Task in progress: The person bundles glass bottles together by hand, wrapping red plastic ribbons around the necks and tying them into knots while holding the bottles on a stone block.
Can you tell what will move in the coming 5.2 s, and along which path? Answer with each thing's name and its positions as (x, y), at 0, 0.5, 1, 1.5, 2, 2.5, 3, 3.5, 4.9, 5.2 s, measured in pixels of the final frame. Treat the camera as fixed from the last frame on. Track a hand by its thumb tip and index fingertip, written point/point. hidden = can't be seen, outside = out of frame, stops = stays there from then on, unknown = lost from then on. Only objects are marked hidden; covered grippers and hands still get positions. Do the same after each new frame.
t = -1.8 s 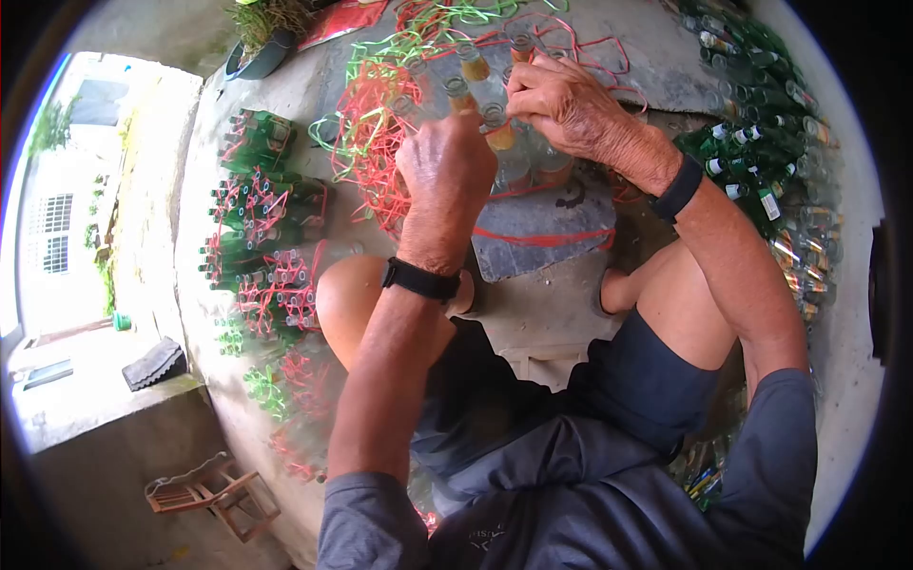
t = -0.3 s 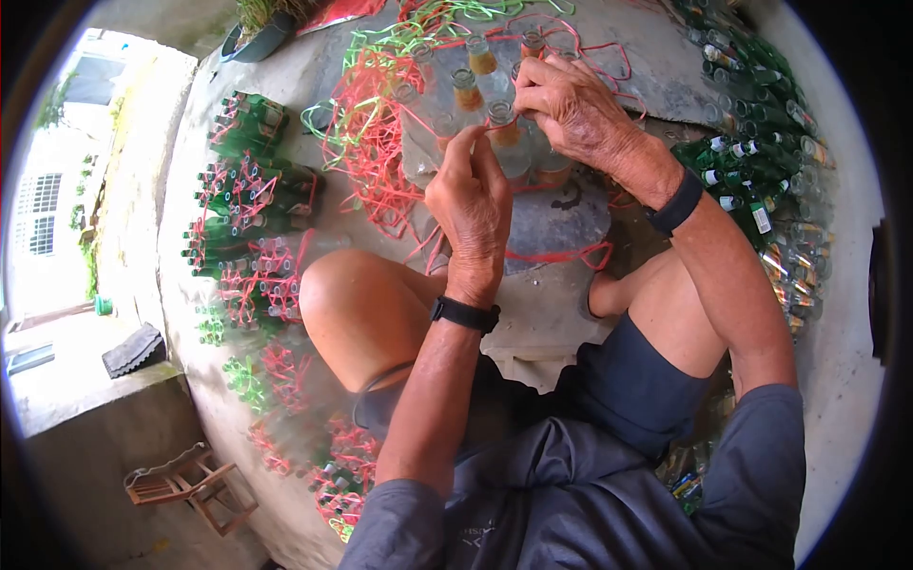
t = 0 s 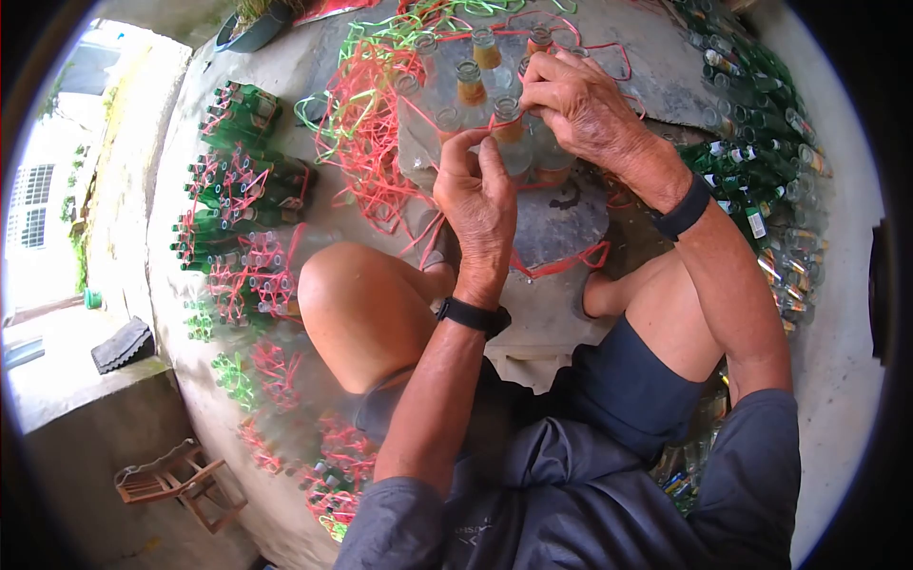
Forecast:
left hand: (487, 139)/(486, 136) (487, 135)/(494, 139) (478, 132)/(493, 152) (474, 130)/(491, 162) (478, 132)/(498, 160) (481, 133)/(501, 161) (480, 133)/(502, 157) (481, 126)/(504, 145) (490, 134)/(506, 159) (480, 135)/(500, 159)
right hand: (541, 106)/(533, 108) (543, 102)/(532, 101) (498, 106)/(483, 110) (514, 120)/(505, 125) (494, 108)/(491, 105) (520, 59)/(518, 53) (472, 63)/(490, 63) (462, 55)/(464, 47) (473, 57)/(460, 67) (489, 54)/(471, 64)

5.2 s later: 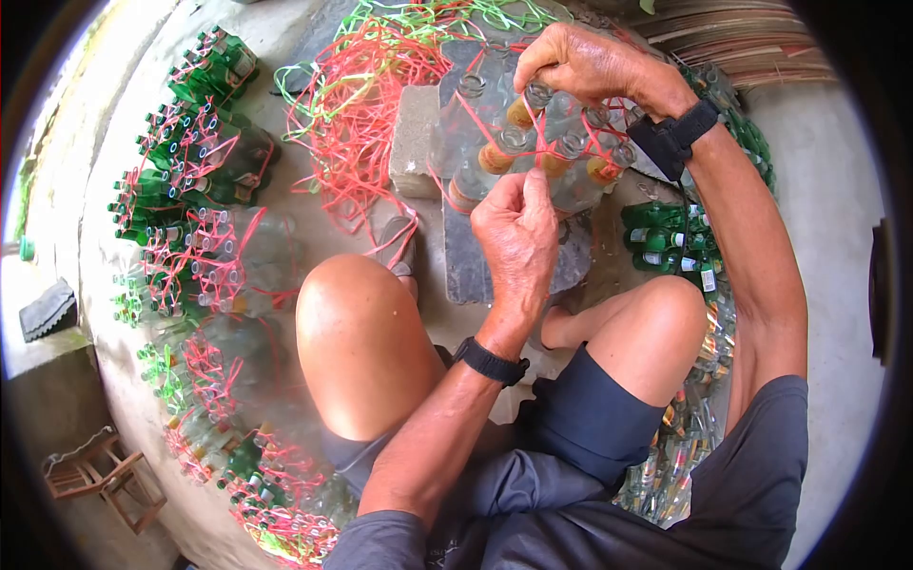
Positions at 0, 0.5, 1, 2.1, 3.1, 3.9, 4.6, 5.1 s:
bundle of clear glass bottles: (531, 131) (531, 131) (532, 128) (531, 134) (535, 137) (539, 135) (536, 138) (553, 137)
red plastic ribbon: (541, 154) (531, 163) (523, 170) (512, 159) (527, 152) (488, 122) (480, 125) (482, 133)
left hand: (534, 168)/(544, 197) (525, 177)/(537, 193) (517, 185)/(519, 193) (501, 176)/(500, 176) (512, 154)/(502, 149) (491, 107)/(481, 103) (475, 132)/(474, 119) (481, 131)/(478, 134)
right hand: (546, 81)/(522, 84) (570, 122)/(566, 104) (550, 152)/(554, 143) (545, 147)/(552, 139) (541, 141)/(546, 132) (547, 143)/(546, 131) (545, 149)/(546, 136) (585, 153)/(597, 126)

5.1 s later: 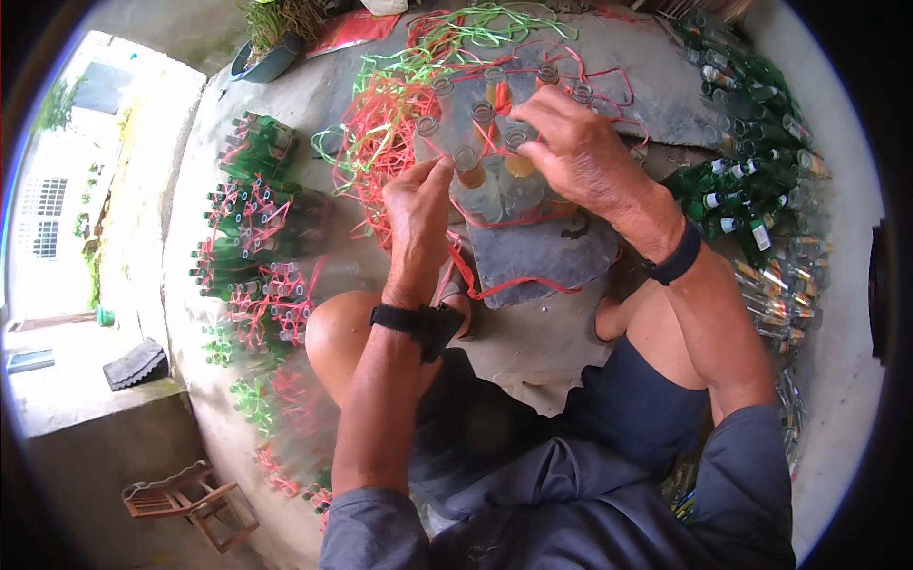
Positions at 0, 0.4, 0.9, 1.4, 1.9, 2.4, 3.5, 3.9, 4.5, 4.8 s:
bundle of clear glass bottles: (505, 142) (508, 143) (510, 144) (522, 135) (527, 138) (523, 143) (518, 149) stops
red plastic ribbon: (452, 158) (449, 157) (450, 159) (520, 178) (534, 185) (531, 187) (518, 183) (516, 182) (516, 183) (524, 181)
left hand: (448, 158)/(452, 160) (447, 160)/(454, 163) (449, 159)/(451, 159) (517, 183)/(532, 187) (532, 187)/(543, 188) (531, 191)/(540, 184) (525, 180)/(527, 199) (518, 181)/(526, 204) (517, 181)/(531, 215) (518, 183)/(537, 208)
right hand: (524, 147)/(520, 121) (567, 150)/(574, 121) (567, 142)/(575, 122) (588, 106)/(580, 85) (589, 101)/(580, 81) (575, 90)/(568, 71) (540, 200)/(535, 192) (539, 183)/(527, 171) (539, 152)/(533, 151) (550, 131)/(551, 116)

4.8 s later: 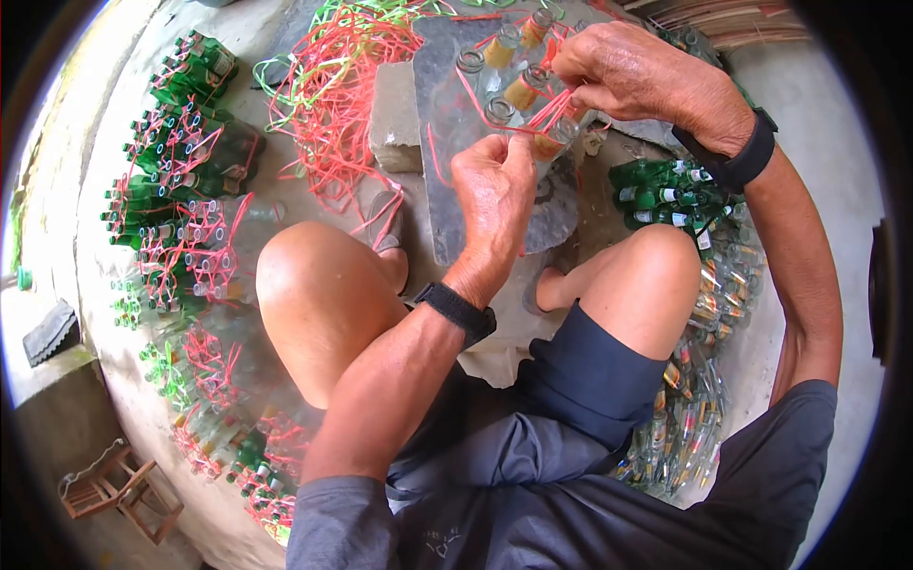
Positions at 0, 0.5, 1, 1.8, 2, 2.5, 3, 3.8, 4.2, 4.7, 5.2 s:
bundle of clear glass bottles: (514, 97) (514, 97) (514, 97) (514, 97) (514, 97) (514, 97) (514, 97) (527, 100) (523, 104) (524, 107) (532, 104)
red plastic ribbon: (531, 131) (533, 131) (531, 130) (530, 132) (531, 133) (524, 135) (515, 137) (501, 131) (495, 132) (505, 122) (506, 113)
left hand: (522, 132)/(533, 163) (524, 131)/(538, 161) (524, 133)/(544, 146) (522, 133)/(543, 147) (525, 134)/(544, 148) (519, 143)/(540, 153) (510, 150)/(522, 159) (495, 139)/(499, 149) (491, 143)/(490, 149) (491, 124)/(480, 127) (502, 89)/(492, 90)
right hand: (578, 88)/(583, 75) (564, 61)/(571, 54) (544, 58)/(537, 54) (532, 59)/(517, 57) (531, 58)/(517, 56) (539, 70)/(529, 75) (552, 74)/(545, 80) (537, 137)/(551, 127) (532, 129)/(547, 124) (536, 130)/(542, 126) (536, 127)/(535, 120)

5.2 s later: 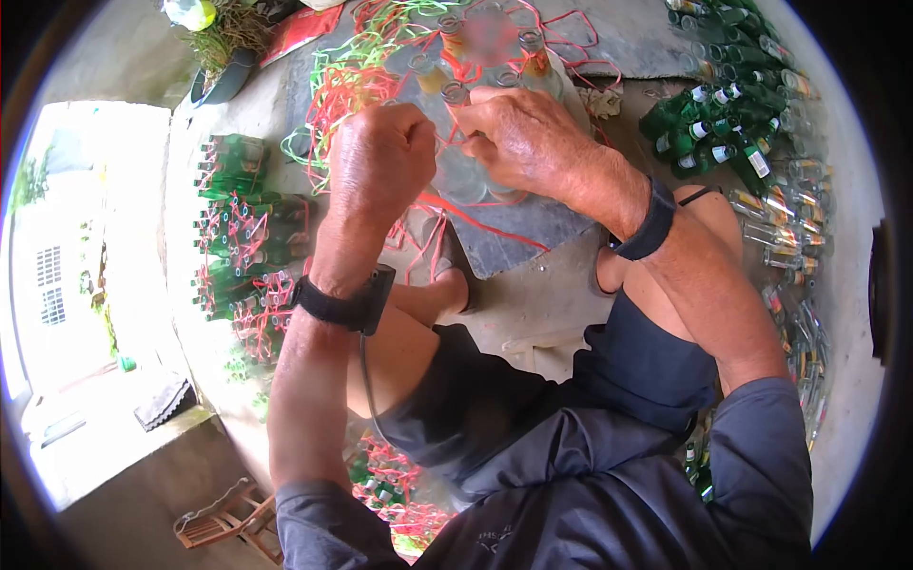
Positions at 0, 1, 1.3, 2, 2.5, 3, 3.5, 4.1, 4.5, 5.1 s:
red plastic ribbon: (442, 140) (417, 134) (409, 132) (426, 149) (502, 149) (500, 155) (502, 152) (494, 150) (488, 149) (483, 148)
left hand: (425, 123)/(422, 125) (411, 131)/(413, 135) (408, 137)/(405, 137) (428, 149)/(444, 159) (501, 155)/(511, 154) (500, 159)/(509, 154) (496, 160)/(501, 155) (492, 153)/(499, 160) (486, 149)/(492, 171) (484, 152)/(496, 172)
right hand: (475, 139)/(475, 132) (482, 145)/(481, 130) (486, 148)/(486, 115) (509, 146)/(509, 113) (554, 109)/(545, 92) (559, 109)/(523, 80) (572, 81)/(521, 70) (522, 124)/(498, 134) (514, 129)/(486, 152) (510, 129)/(495, 128)

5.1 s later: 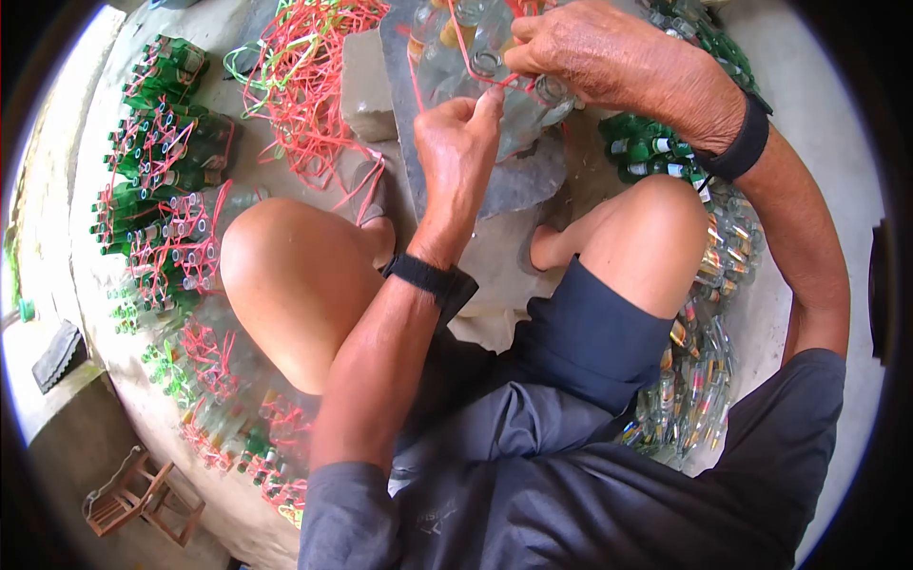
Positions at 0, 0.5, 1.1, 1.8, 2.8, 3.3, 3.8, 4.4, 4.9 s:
bundle of clear glass bottles: (492, 64) (492, 64) (492, 64) (492, 64) (492, 64) (497, 48) (507, 56) (509, 54) (512, 49)
red plastic ribbon: (502, 85) (511, 85) (512, 85) (510, 83) (499, 93) (490, 92) (483, 86) (490, 79) (494, 75)
left hand: (497, 91)/(494, 117) (506, 93)/(510, 115) (506, 93)/(513, 113) (501, 89)/(513, 116) (487, 103)/(497, 123) (481, 101)/(485, 118) (476, 94)/(466, 109) (475, 75)/(458, 82) (488, 54)/(474, 60)
right hand: (550, 75)/(532, 69) (564, 59)/(573, 42) (547, 23)/(561, 15) (524, 14)/(534, 12) (552, 46)/(547, 32) (535, 93)/(547, 78) (538, 86)/(545, 78) (531, 84)/(543, 74) (538, 85)/(534, 75)

